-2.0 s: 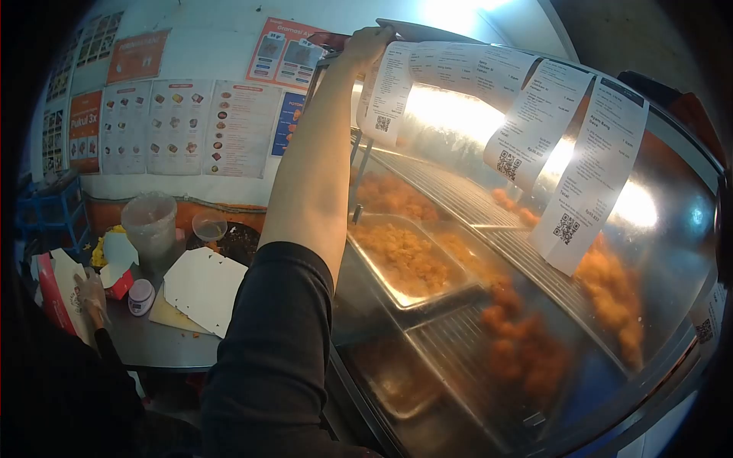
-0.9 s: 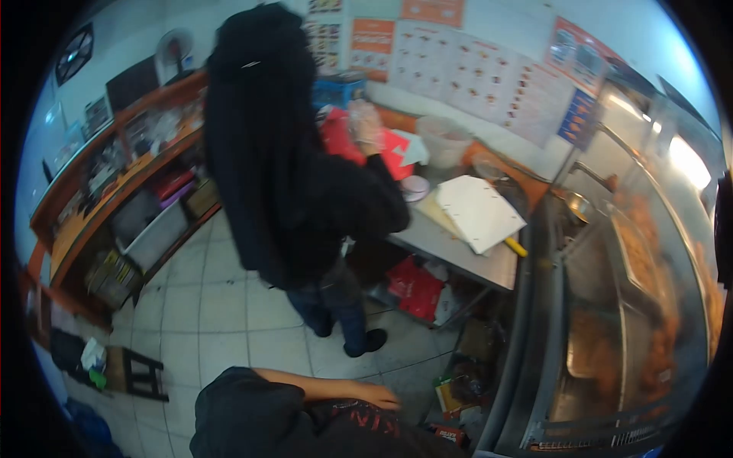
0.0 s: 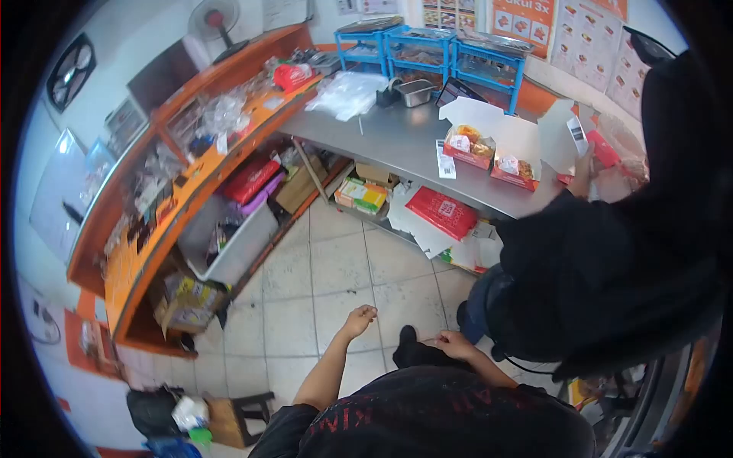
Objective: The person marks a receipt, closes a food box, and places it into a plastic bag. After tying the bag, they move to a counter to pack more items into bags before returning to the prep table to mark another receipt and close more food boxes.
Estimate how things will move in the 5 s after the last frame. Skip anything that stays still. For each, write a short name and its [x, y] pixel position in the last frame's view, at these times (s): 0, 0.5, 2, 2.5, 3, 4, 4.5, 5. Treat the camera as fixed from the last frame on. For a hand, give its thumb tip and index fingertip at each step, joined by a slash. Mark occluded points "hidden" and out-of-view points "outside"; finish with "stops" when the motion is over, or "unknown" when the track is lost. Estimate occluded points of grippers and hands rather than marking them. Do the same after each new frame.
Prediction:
white printed order receipt: [446, 159] [438, 148] [341, 126] [347, 129] [362, 129] stops
red box of fried chicken and rice: [514, 169] [514, 169] [457, 137] [449, 141] stops
left hand: [375, 310]/[376, 311] [292, 310]/[289, 318] [341, 123]/[344, 119] [343, 132]/[351, 124] [351, 136]/[364, 121] stops
right hand: [434, 340]/[436, 340] [429, 171]/[441, 162] [430, 116]/[434, 119] [360, 127]/[365, 126] [372, 123]/[365, 130] [363, 128]/[364, 129] stops

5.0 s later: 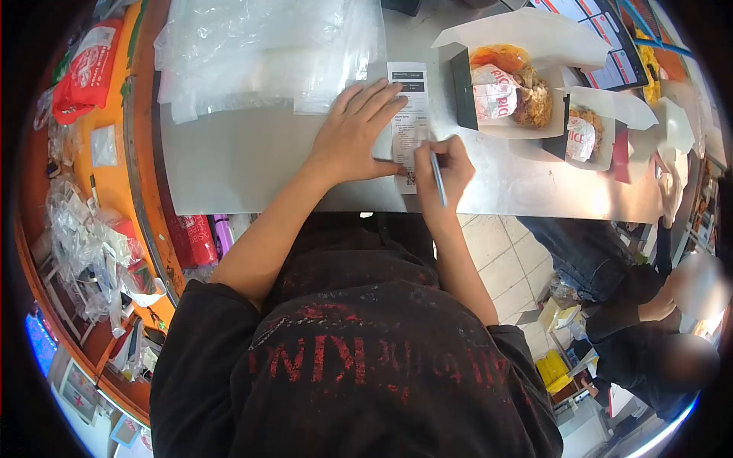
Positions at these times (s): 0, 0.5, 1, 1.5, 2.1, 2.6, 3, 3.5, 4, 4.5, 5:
blue-grey pen: [436, 174] [544, 192] [514, 190] [444, 170] [437, 181] [429, 187] [400, 156] [355, 113] stops
red box of saucy chicken and rice: [510, 89] [510, 89] [510, 89] [510, 89] [510, 89] [510, 89] [510, 89] [475, 101] [450, 117] [451, 126] [440, 130]
left hand: [399, 166]/[405, 102] [402, 169]/[411, 102] [405, 169]/[411, 102] [405, 168]/[407, 100] [400, 165]/[407, 102] [399, 162]/[407, 101] [393, 162]/[408, 96] [456, 121]/[445, 76] [481, 17]/[485, 4] [473, 54]/[476, 45] [418, 122]/[387, 108]
right hand: [422, 145]/[431, 155] [532, 170]/[562, 142] [510, 169]/[509, 141] [420, 149]/[427, 152] [425, 153]/[431, 163] [411, 162]/[421, 172] [440, 158]/[444, 138] [559, 164]/[575, 148] [560, 84]/[564, 56] [560, 104]/[565, 94] [501, 156]/[523, 142]

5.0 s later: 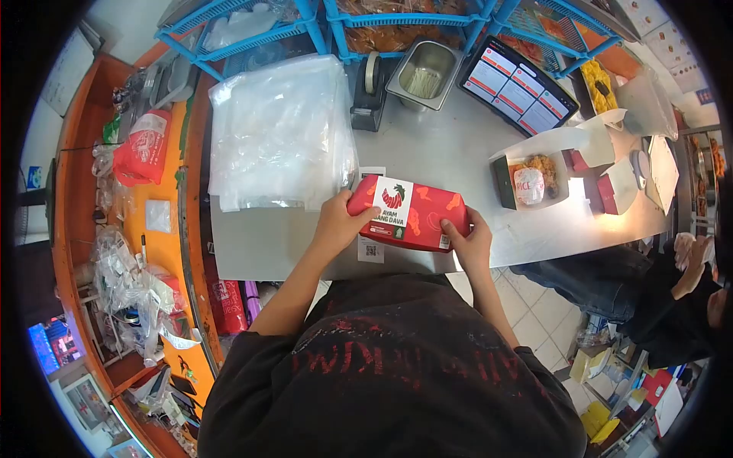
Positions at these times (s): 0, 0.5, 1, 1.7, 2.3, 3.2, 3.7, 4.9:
red box of fried chicken and rice: [533, 182] [533, 182] [533, 182] [533, 182] [533, 182] [522, 184] [422, 222] [419, 219]
left hand: [376, 210]/[359, 203] [374, 246]/[376, 222] [399, 255]/[398, 241] [412, 251]/[418, 234] [416, 244]/[423, 235] [481, 172]/[480, 163] [357, 198]/[346, 184] [382, 222]/[360, 215]
right hand: [446, 221]/[467, 206] [445, 251]/[454, 221] [444, 232]/[444, 225] [365, 119]/[375, 125] [424, 247]/[468, 224] [557, 191]/[554, 193] [535, 165]/[534, 165] [464, 221]/[485, 196]

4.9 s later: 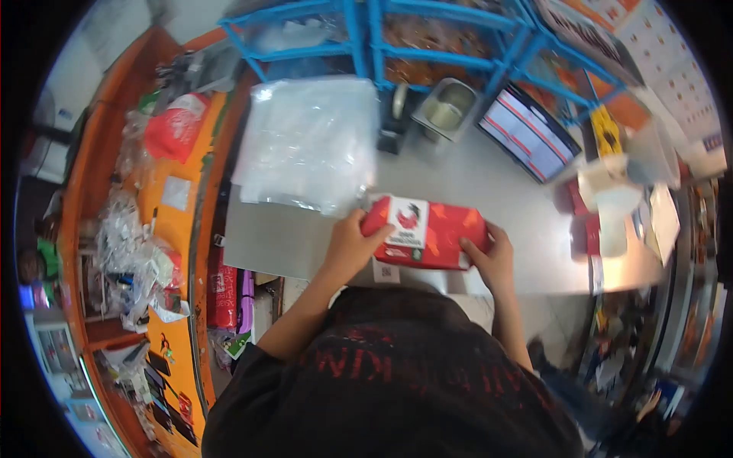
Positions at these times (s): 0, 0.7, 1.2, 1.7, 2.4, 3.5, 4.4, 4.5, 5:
red box of fried chicken and rice: [425, 232] hidden hidden hidden [403, 214] [427, 227] stops

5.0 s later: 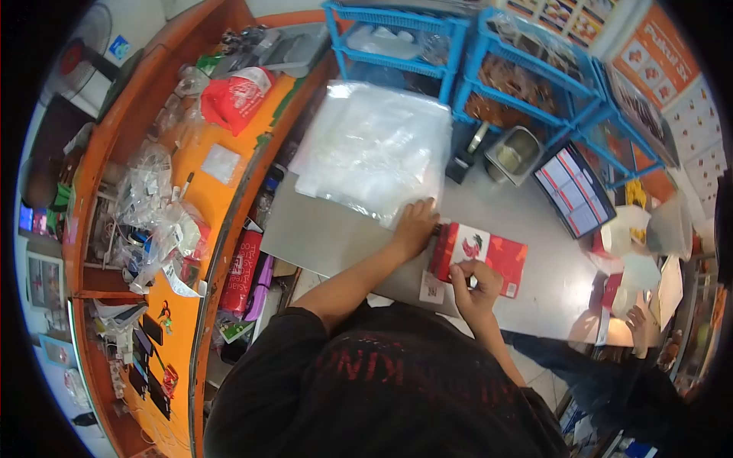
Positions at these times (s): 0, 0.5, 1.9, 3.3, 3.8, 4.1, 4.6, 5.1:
tied clear bag of food with receipt: hidden hidden hidden [201, 100] [167, 118] [162, 126] [174, 110] [199, 101]
left hand: [434, 229]/[436, 216] [317, 227]/[316, 227] [176, 267]/[154, 277] [204, 113]/[197, 112] [163, 137]/[160, 134] [156, 139]/[152, 148] [174, 125]/[171, 121] [194, 111]/[193, 115]
right hand: [451, 266]/[454, 271] [339, 231]/[342, 244] [195, 226]/[193, 203] [205, 155]/[204, 154] [194, 155]/[192, 153] [197, 153]/[196, 152] [202, 160]/[202, 159] [212, 155]/[211, 152]

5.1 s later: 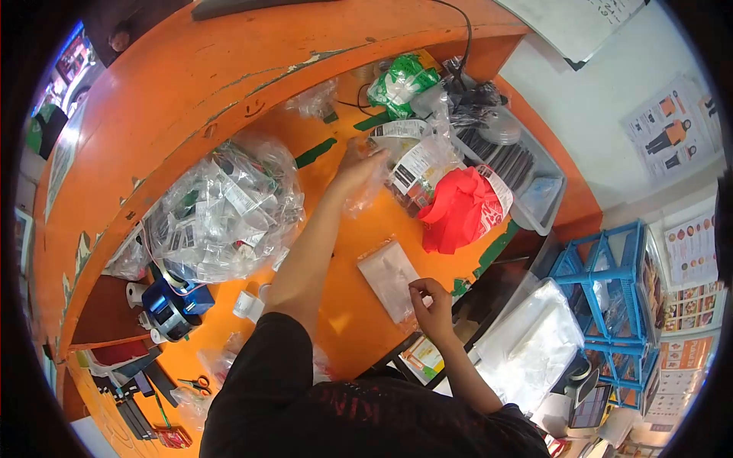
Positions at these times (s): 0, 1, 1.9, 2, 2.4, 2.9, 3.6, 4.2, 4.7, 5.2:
clear plastic bag: hidden hidden [530, 354] [530, 354] [532, 356] [597, 406] [565, 399] [532, 419] [532, 413] [534, 424]
left hand: [386, 155]/[365, 143] [532, 416]/[538, 396] [524, 428]/[517, 417] [547, 412]/[537, 406] [523, 370]/[526, 358] [541, 373]/[560, 348] [557, 429]/[556, 425] [545, 415]/[542, 422] [551, 433]/[563, 412] [534, 428]/[537, 420]
right hand: [413, 291]/[414, 285] [510, 439]/[503, 443] [528, 367]/[527, 364] [522, 374]/[520, 370] [530, 372]/[533, 368] [647, 405]/[635, 403] [564, 435]/[562, 423] [541, 421]/[542, 421] [514, 440]/[516, 421] [556, 429]/[550, 427]

